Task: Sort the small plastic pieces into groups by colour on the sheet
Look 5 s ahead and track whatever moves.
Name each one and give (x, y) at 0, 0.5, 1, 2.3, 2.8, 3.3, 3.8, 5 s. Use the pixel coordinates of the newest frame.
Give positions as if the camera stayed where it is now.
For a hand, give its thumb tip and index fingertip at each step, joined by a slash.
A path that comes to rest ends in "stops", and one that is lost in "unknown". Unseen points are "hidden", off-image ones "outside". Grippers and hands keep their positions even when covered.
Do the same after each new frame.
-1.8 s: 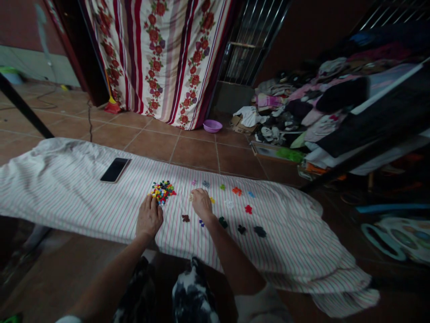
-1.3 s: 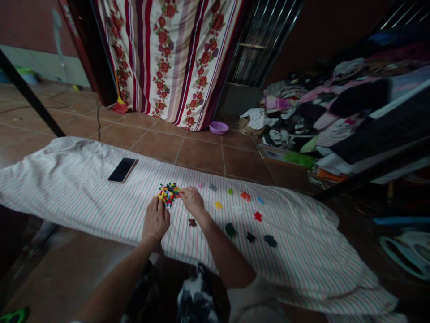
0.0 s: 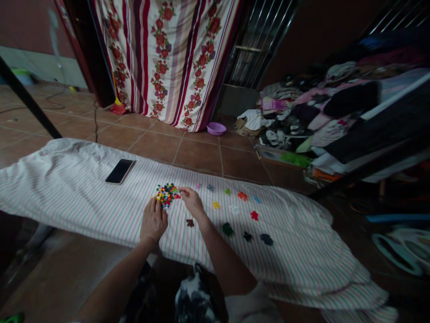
small dark grey plastic piece: (179, 191) (191, 200) (225, 215) (270, 239) (271, 240) hidden hidden hidden
right hand: (182, 193)/(177, 190) (192, 202)/(190, 198) (227, 219)/(223, 214) (275, 239)/(269, 236) (278, 241)/(273, 236) (241, 220)/(237, 214) (180, 202)/(173, 199) (179, 187)/(176, 187)

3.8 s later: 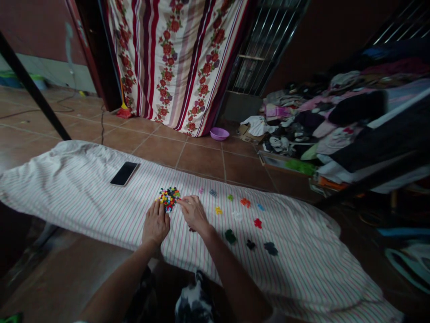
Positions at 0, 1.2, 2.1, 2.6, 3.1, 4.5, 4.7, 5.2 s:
small grey plastic piece: hidden (179, 190) (214, 191) (214, 191) hidden hidden hidden hidden
small black plastic piece: hidden hidden hidden hidden hidden (171, 188) (173, 187) (180, 193)
right hand: (182, 206)/(175, 203) (182, 191)/(179, 191) (218, 191)/(214, 190) (219, 192)/(214, 190) (215, 186)/(211, 185) (173, 189)/(171, 190) (174, 187)/(172, 187) (182, 196)/(178, 193)

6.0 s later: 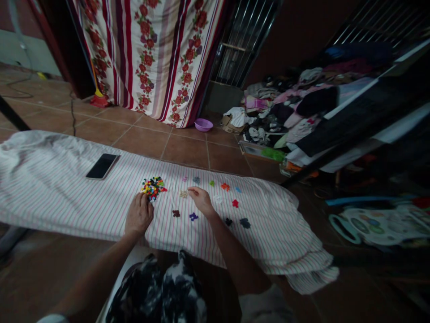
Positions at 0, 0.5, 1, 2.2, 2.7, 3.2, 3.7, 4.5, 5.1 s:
small black plastic piece: (188, 190) (215, 205) (232, 223) (231, 223) hidden hidden hidden hidden hidden
right hand: (189, 192)/(187, 190) (216, 207)/(215, 203) (236, 225)/(231, 221) (237, 224)/(234, 221) (186, 200)/(182, 198) (159, 183)/(156, 184) (156, 179)/(155, 180) (156, 179)/(154, 180) (159, 183)/(161, 182)

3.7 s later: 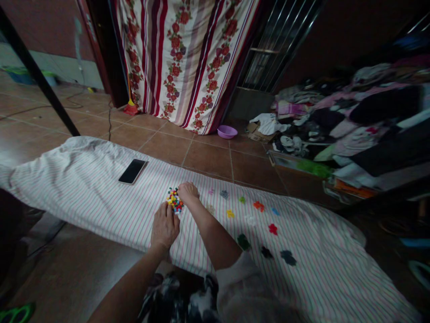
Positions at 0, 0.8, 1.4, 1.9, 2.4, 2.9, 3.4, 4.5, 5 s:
small black plastic piece: hidden (178, 189) (187, 193) (213, 209) (265, 238) (264, 249) (265, 250) hidden hidden
right hand: (181, 190)/(180, 191) (180, 190)/(178, 190) (185, 196)/(187, 194) (212, 213)/(211, 208) (271, 245)/(262, 237) (272, 256)/(262, 245) (270, 261)/(264, 247) (206, 210)/(201, 207) (178, 194)/(177, 194)

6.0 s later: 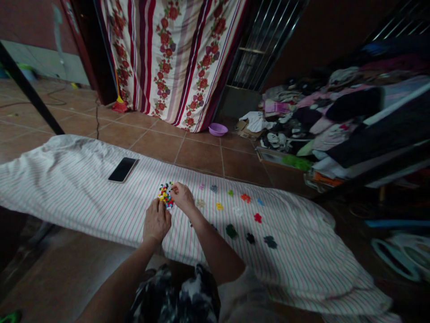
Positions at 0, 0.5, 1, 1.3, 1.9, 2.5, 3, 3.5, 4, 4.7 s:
small black plastic piece: (171, 189) (196, 203) (248, 227) (252, 233) (251, 236) hidden hidden hidden hidden hidden
small black plastic piece: hidden hidden hidden hidden hidden hidden hidden hidden (165, 186) (177, 192)
right hand: (173, 191)/(170, 189) (199, 206)/(194, 202) (253, 232)/(246, 226) (256, 235)/(249, 231) (256, 235)/(249, 231) (257, 231)/(251, 224) (192, 201)/(187, 199) (168, 187)/(163, 187) (168, 187)/(165, 189) (180, 193)/(177, 191)

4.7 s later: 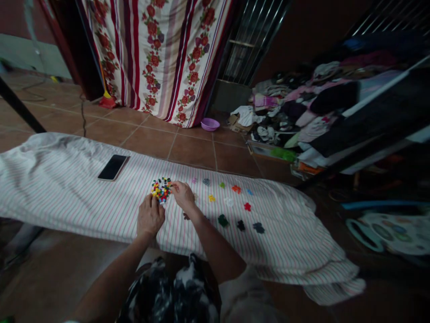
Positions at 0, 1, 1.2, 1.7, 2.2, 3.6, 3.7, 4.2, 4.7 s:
small black plastic piece: (170, 187) (242, 219) stops
right hand: (173, 188)/(170, 186) (244, 221)/(239, 217) (243, 221)/(237, 218) (243, 224)/(236, 219) (240, 222)/(237, 218) (186, 192)/(181, 191) (179, 189)/(174, 189) (167, 183)/(162, 183) (167, 179)/(164, 181)

